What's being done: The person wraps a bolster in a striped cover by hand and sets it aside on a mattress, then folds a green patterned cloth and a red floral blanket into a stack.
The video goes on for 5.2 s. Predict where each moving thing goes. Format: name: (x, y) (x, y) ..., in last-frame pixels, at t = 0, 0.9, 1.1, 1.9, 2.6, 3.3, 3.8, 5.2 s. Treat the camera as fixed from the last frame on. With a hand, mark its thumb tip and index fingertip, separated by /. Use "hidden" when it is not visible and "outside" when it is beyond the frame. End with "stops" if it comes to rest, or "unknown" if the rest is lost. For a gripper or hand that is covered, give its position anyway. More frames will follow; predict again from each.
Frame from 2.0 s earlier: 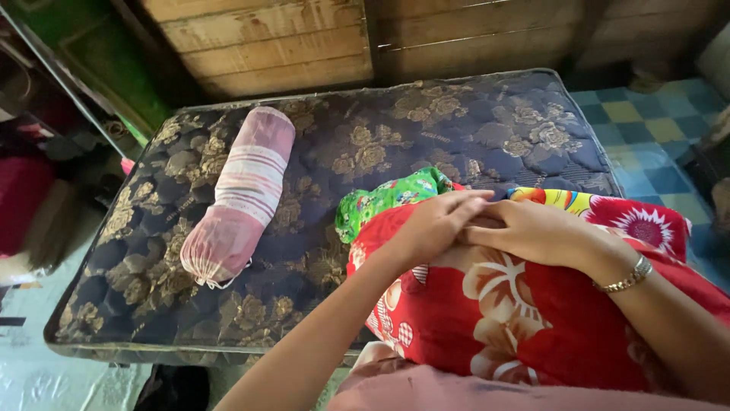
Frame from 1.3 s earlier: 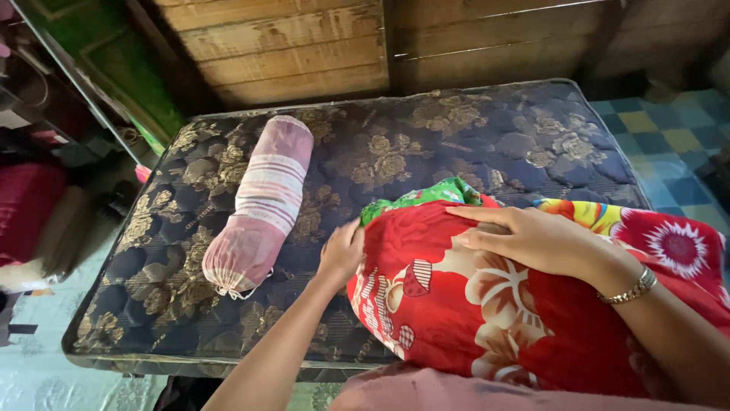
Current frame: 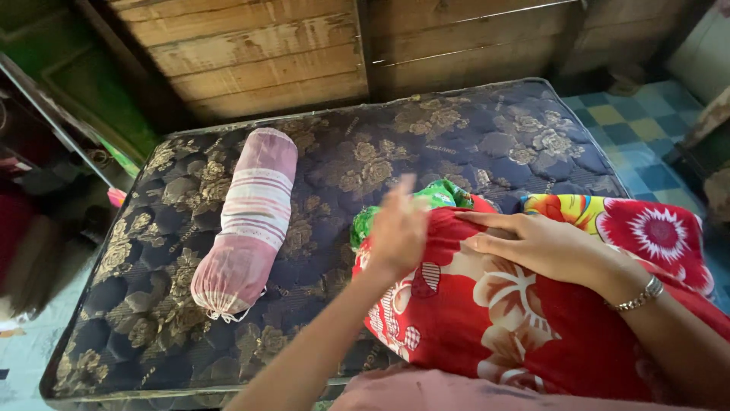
red floral blanket: (525, 306) (573, 285) (589, 284) (599, 288) (584, 302) (536, 306) (519, 329) (599, 353)
left hand: (418, 208)/(410, 189) (405, 236)/(400, 226) (510, 221)/(507, 200) (429, 235)/(429, 227) (439, 235)/(446, 225) (489, 211)/(497, 201) (490, 226)/(493, 237) (472, 217)/(477, 204)
right hand: (473, 244)/(467, 225) (521, 233)/(495, 203) (528, 231)/(510, 215) (543, 243)/(517, 214) (539, 242)/(521, 215) (495, 241)/(497, 228) (484, 261)/(485, 248) (548, 279)/(540, 249)

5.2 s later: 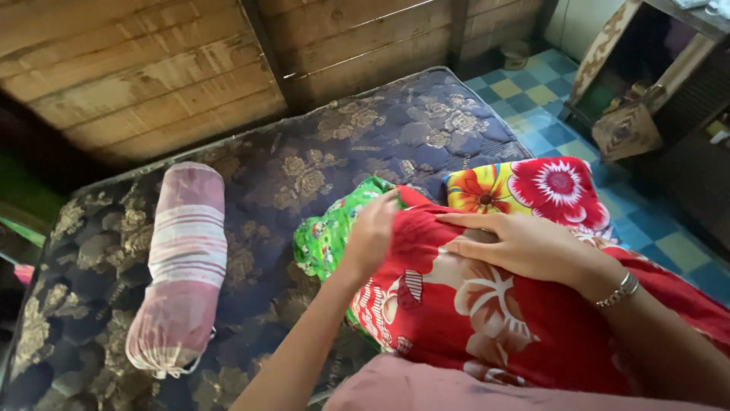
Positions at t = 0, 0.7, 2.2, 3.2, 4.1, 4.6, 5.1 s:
red floral blanket: (513, 303) (561, 262) (454, 286) (430, 295) (549, 254) (555, 236) (496, 255)
left hand: (390, 206)/(396, 194) (405, 245)/(399, 239) (324, 259)/(322, 251) (361, 226)/(376, 215) (442, 197)/(454, 192) (355, 208)/(336, 198) (395, 205)/(404, 196)
right hand: (453, 246)/(449, 222) (501, 227)/(470, 207) (377, 239)/(372, 216) (371, 250)/(377, 233) (477, 218)/(466, 204) (482, 210)/(457, 189) (423, 224)/(414, 204)

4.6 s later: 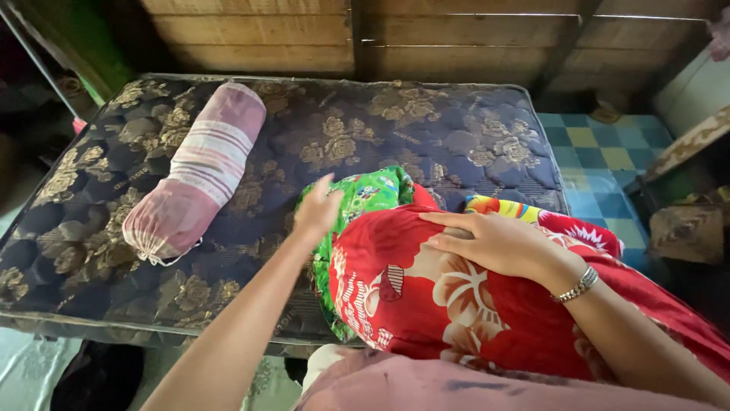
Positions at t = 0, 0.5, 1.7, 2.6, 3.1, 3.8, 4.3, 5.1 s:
red floral blanket: (493, 299) (435, 292) (325, 278) (423, 292) (498, 294) (514, 287) (492, 289) (395, 294)
left hand: (340, 193)/(331, 176) (368, 205)/(385, 200) (294, 195)/(315, 204) (389, 230)/(396, 216) (355, 249)/(355, 247) (441, 225)/(447, 204) (374, 231)/(379, 216) (358, 207)/(380, 207)
right hand: (433, 244)/(426, 214) (372, 233)/(380, 211) (260, 226)/(280, 214) (386, 238)/(394, 227) (449, 241)/(438, 219) (466, 239)/(457, 216) (433, 239)/(426, 211) (346, 237)/(360, 222)

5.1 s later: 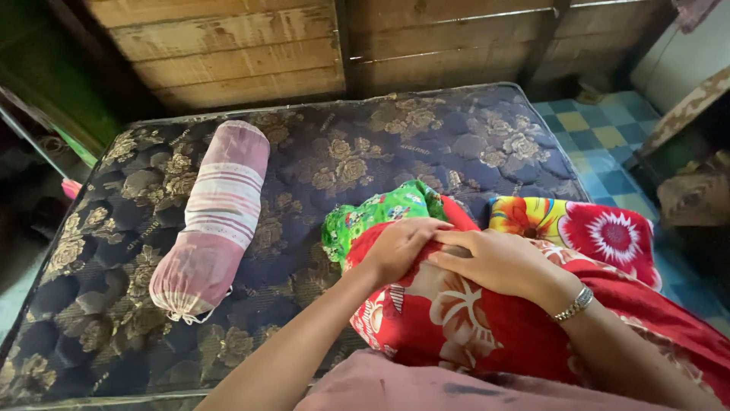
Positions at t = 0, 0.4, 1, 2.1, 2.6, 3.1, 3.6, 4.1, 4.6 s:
red floral blanket: (490, 311) (478, 322) (476, 311) (582, 286) (571, 280) (530, 285) (470, 297) (456, 306) (460, 304)
left hand: (429, 229)/(445, 225) (337, 289)/(338, 276) (435, 230)/(449, 219) (470, 217)/(470, 207) (441, 233)/(437, 226) (491, 224)/(491, 207) (428, 220)/(445, 221) (355, 248)/(364, 238) (372, 238)/(382, 227)
right hand: (434, 262)/(434, 244) (418, 270)/(416, 240) (431, 262)/(434, 249) (525, 254)/(506, 231) (527, 250)/(499, 221) (487, 241)/(486, 230) (429, 250)/(432, 241) (400, 261)/(400, 233) (406, 264)/(405, 235)

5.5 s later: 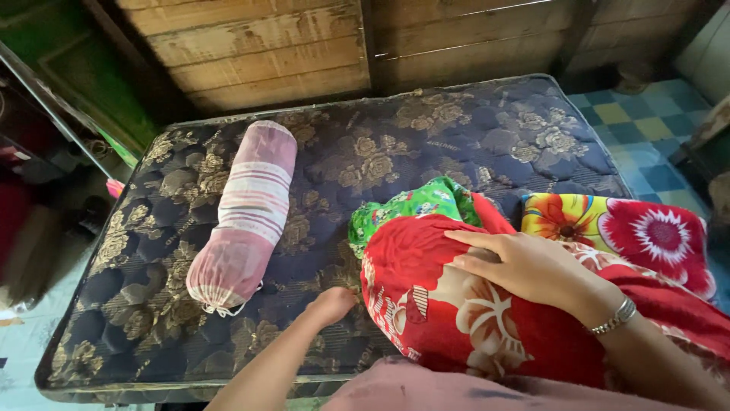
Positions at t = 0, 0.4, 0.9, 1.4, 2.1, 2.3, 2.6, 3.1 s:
red floral blanket: (513, 308) (555, 300) (581, 276) (585, 269) (492, 278) (478, 281) (468, 292) (483, 264)
left hand: (357, 289)/(354, 288) (462, 208)/(461, 194) (444, 226)/(451, 223) (439, 216)/(433, 202) (384, 225)/(393, 218) (350, 237)/(346, 234) (419, 236)/(425, 222) (369, 225)/(377, 201)
right hand: (457, 265)/(448, 232) (501, 260)/(489, 233) (528, 249)/(494, 222) (523, 241)/(496, 215) (430, 242)/(419, 213) (417, 241)/(414, 214) (439, 249)/(442, 234) (443, 195)/(447, 201)

